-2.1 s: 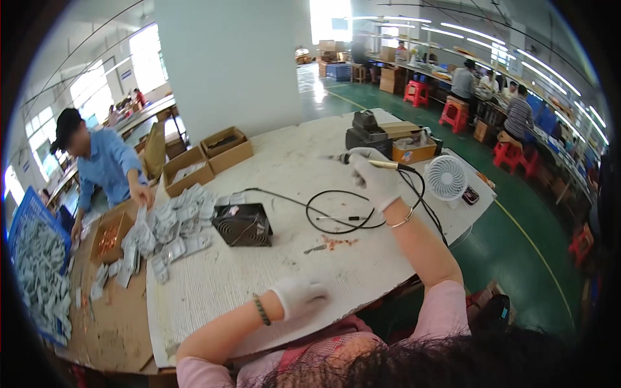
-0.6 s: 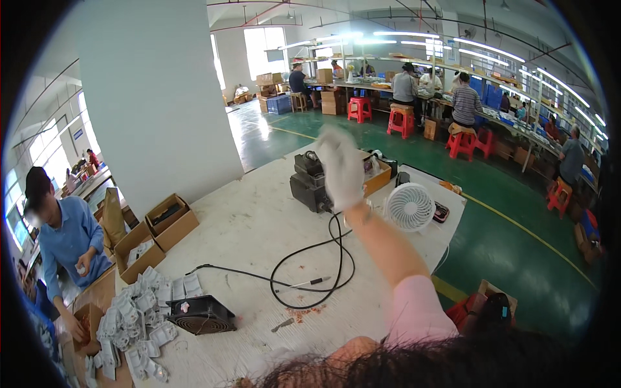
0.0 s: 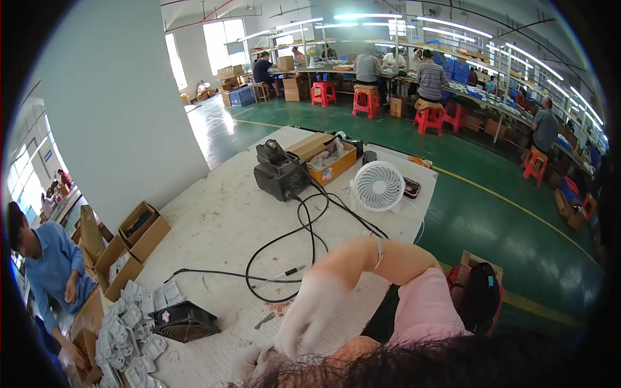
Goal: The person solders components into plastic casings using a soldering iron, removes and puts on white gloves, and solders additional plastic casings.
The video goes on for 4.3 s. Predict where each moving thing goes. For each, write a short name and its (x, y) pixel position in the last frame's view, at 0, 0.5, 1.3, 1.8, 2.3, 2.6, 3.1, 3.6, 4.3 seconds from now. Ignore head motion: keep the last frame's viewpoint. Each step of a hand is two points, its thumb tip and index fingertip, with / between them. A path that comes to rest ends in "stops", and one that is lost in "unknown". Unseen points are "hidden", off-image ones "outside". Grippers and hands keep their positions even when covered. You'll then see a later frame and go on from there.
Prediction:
white work glove: (309, 315) (309, 341) stops
white work glove: (250, 363) (254, 362) (256, 362) (256, 363) (257, 365) (259, 364) (262, 364) (264, 364) (262, 356)
left hand: (270, 352)/(272, 357) (281, 356)/(278, 359) (286, 357)/(281, 358) (288, 367)/(282, 366) (287, 369)/(282, 366) (290, 367)/(286, 362) (296, 364)/(291, 354) (298, 363)/(294, 347) (283, 346)/(267, 322)
right hand: (312, 324)/(293, 329) (313, 142)/(314, 134) (320, 159)/(321, 160) (331, 155)/(332, 156) (334, 158)/(337, 160) (332, 158)/(335, 157) (331, 159)/(333, 157) (327, 166)/(327, 163) (320, 157)/(321, 157)

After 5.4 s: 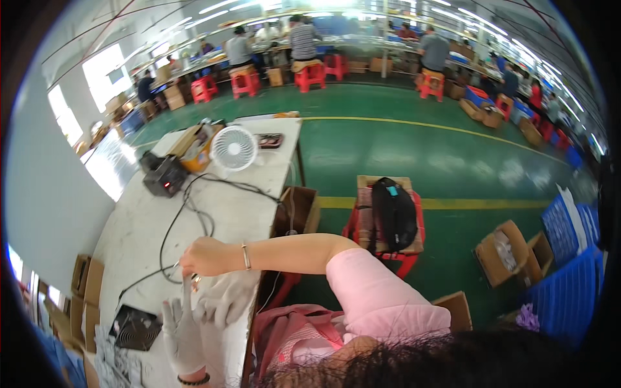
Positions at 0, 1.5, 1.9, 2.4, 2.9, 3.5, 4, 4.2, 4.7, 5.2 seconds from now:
white work glove: (182, 335) (194, 280) stops
small wrapped candy: (178, 265) (206, 336) (226, 345) (232, 339) (237, 339) (237, 341) (235, 340) (240, 339) (243, 341) (235, 341)
left hand: (167, 318)/(173, 302) (210, 338)/(210, 336) (220, 342)/(224, 332) (235, 341)/(235, 338) (236, 338)/(240, 337) (233, 336)/(236, 334) (232, 336)/(232, 323) (240, 338)/(239, 333) (240, 341)/(240, 341) (242, 343)/(240, 340)
right hand: (188, 277)/(193, 274) (218, 335)/(223, 331) (234, 341)/(231, 336) (242, 338)/(247, 333) (247, 339)/(250, 334) (242, 337)/(237, 335) (244, 337)/(243, 335) (247, 337)/(250, 332) (249, 341)/(256, 337) (243, 337)/(253, 341)

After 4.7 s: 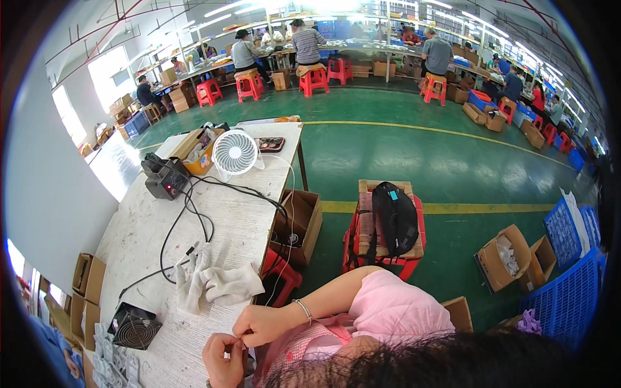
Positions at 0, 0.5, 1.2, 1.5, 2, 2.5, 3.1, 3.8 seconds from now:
small wrapped candy: (240, 341) (232, 341) (220, 340) (216, 340) (266, 345) (311, 383) (328, 384) outside
left hand: (237, 341)/(236, 342) (238, 343)/(236, 341) (214, 338)/(218, 339) (209, 337)/(214, 340) (254, 355)/(252, 343) (302, 382)/(305, 380) outside/(317, 382) outside/(324, 368)
right hand: (246, 342)/(252, 338) (241, 338)/(249, 342) (221, 338)/(233, 344) (222, 337)/(233, 343) (278, 344)/(299, 334) (353, 377)/(355, 362) (365, 383)/(362, 368) (365, 386)/(364, 368)

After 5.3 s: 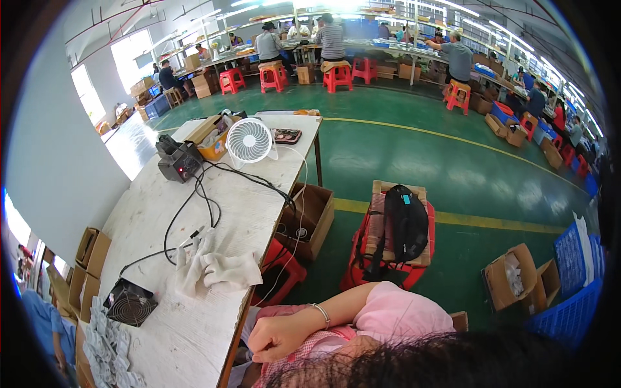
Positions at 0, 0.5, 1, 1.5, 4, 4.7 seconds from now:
left hand: (265, 356)/(270, 355) (259, 350)/(263, 349) (243, 366)/(246, 363) (258, 358)/(259, 352) (284, 327)/(283, 322) (275, 340)/(271, 338)
right hand: (257, 360)/(269, 349) (254, 360)/(270, 350) (289, 354)/(285, 354) (295, 351)/(300, 347) unknown

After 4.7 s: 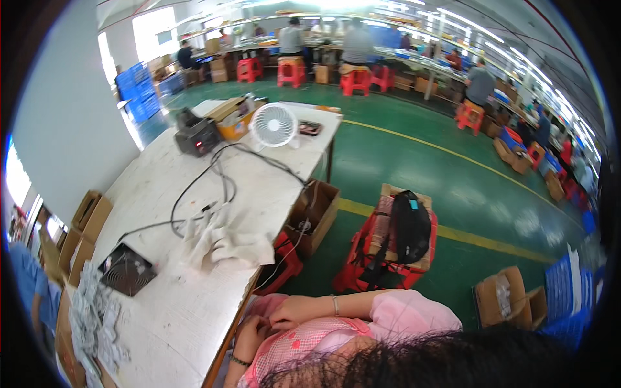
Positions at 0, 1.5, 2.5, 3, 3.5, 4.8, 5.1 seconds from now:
white work glove: (204, 239) (210, 225) (204, 256) (194, 281) (200, 308) (195, 304) (217, 317)
left hand: (271, 327)/(267, 325) (250, 378)/(258, 370) (184, 295)/(183, 284) (183, 294)/(181, 272) (202, 302)/(214, 280) (184, 274)/(211, 268) (234, 298)/(243, 290)
right hand: (280, 328)/(281, 326) (189, 271)/(192, 259) (179, 294)/(177, 289) (192, 334)/(192, 329) (207, 357)/(207, 352) (282, 247)/(285, 245) (257, 261)/(256, 265)

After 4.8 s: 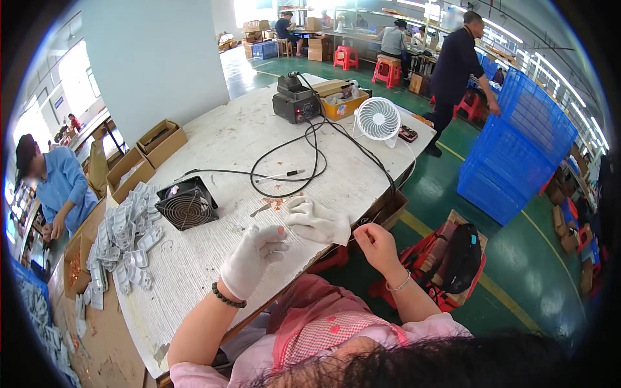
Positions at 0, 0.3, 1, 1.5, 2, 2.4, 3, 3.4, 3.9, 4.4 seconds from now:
white work glove: (317, 221) (308, 223) (266, 229) (290, 231) (290, 234) (297, 241) (299, 254) (306, 245) (302, 208) (314, 124)
white work glove: (252, 259) (269, 278) (263, 272) (264, 282) (269, 288) (284, 300) (278, 288) (278, 287) (294, 292) (236, 267)
left hand: (254, 226)/(282, 231) (295, 266)/(304, 262) (283, 257)/(279, 255) (292, 273)/(286, 268) (299, 284)/(294, 277) (314, 303)/(309, 297) (308, 283)/(309, 279) (307, 276)/(303, 268) (316, 294)/(310, 287) (261, 264)/(256, 261)
right hand: (354, 234)/(356, 233) (329, 239)/(325, 242) (286, 260)/(285, 260) (294, 233)/(284, 231) (270, 245)/(271, 242) (261, 248)/(262, 220) (294, 232)/(256, 234) (312, 217)/(279, 209) (282, 188)/(264, 185) (296, 110)/(294, 105)

